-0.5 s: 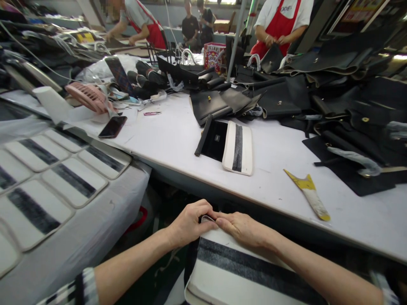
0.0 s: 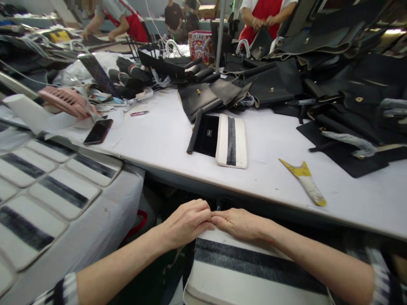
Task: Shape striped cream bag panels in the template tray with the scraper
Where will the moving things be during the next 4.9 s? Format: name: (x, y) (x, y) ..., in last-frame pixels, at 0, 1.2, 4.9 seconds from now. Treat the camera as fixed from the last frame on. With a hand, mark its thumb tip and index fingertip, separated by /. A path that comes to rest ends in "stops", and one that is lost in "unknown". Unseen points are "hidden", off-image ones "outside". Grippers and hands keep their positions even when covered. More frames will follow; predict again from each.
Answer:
black bag with striped cream base panel: (258, 267) (289, 266) (262, 270)
right hand: (212, 220)/(204, 222) (277, 242)/(272, 239) outside

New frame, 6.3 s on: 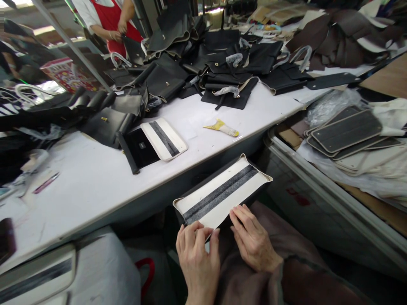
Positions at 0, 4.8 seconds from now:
black bag with striped cream base panel: (221, 194) (231, 186)
yellow scraper with taped handle: (223, 128) (293, 185)
left hand: (212, 232)/(212, 234) (266, 178)/(275, 177)
right hand: (237, 227)/(230, 212) (283, 177)/(285, 193)

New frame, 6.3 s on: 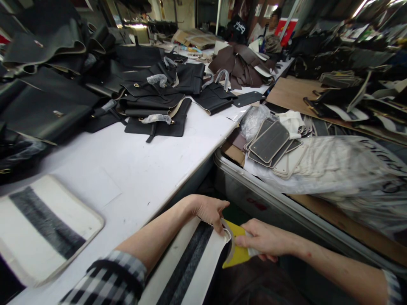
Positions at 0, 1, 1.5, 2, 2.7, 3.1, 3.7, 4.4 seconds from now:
black bag with striped cream base panel: hidden (185, 266) (182, 270) (187, 265) hidden hidden (169, 298) (172, 298)
yellow scraper with taped handle: (242, 245) (241, 245) (238, 245) (241, 245) (229, 233) (225, 235) (218, 274) (248, 230)
right hand: (237, 241)/(246, 250) (233, 240)/(249, 253) (233, 241)/(246, 252) (232, 242)/(243, 254) (222, 246)/(243, 259) (216, 242)/(231, 258) (213, 246)/(221, 299) (236, 229)/(230, 231)

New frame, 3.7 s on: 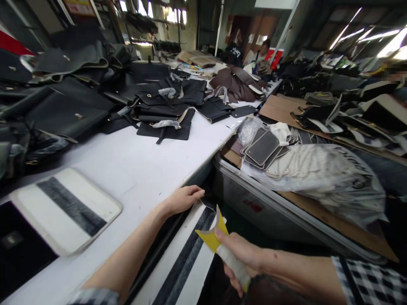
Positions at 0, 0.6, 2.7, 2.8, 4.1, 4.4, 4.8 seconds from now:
black bag with striped cream base panel: (182, 263) (186, 261) (191, 254) (192, 252) (193, 247) (195, 243) (200, 235)
yellow scraper with taped handle: (221, 246) (245, 211) (198, 195) (207, 194) stops
left hand: (205, 192)/(204, 198) (201, 193)/(201, 195) (197, 203)/(199, 197) (197, 204)/(199, 197) (201, 202)/(200, 193) stops
right hand: (217, 225)/(224, 263) (236, 209)/(230, 216) (204, 203)/(204, 205) (207, 197)/(210, 205) (187, 192)/(200, 188) (187, 192)/(199, 190) (187, 192)/(199, 193)

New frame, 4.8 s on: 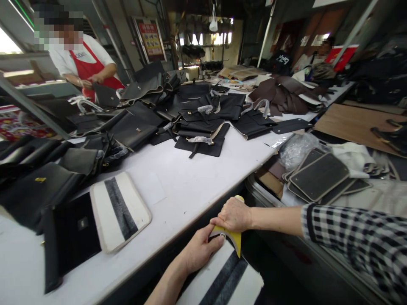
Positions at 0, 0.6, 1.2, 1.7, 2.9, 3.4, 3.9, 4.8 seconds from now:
black bag with striped cream base panel: (219, 286) (219, 291) outside outside hidden hidden hidden outside
yellow scraper with taped handle: (233, 229) (236, 236) (241, 247) (227, 229) outside outside outside outside
left hand: (224, 239)/(225, 234) (223, 239)/(221, 245) (220, 238)/(224, 235) (219, 239)/(223, 242) unknown
right hand: (212, 221)/(224, 223) (212, 224)/(225, 229) (222, 227)/(242, 245) (221, 217)/(224, 231) outside/(143, 301) outside outside outside

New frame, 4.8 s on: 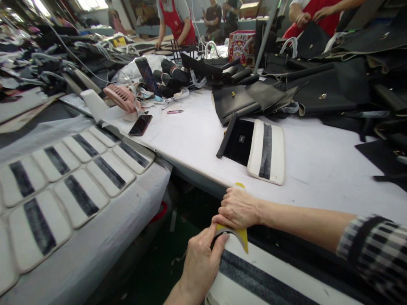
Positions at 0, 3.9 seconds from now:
black bag with striped cream base panel: (280, 286) (292, 296)
yellow scraper with taped handle: (237, 224) outside
left hand: (224, 235)/(223, 227) (236, 248)/(237, 238)
right hand: (214, 219)/(229, 217) (205, 292)/(195, 290)

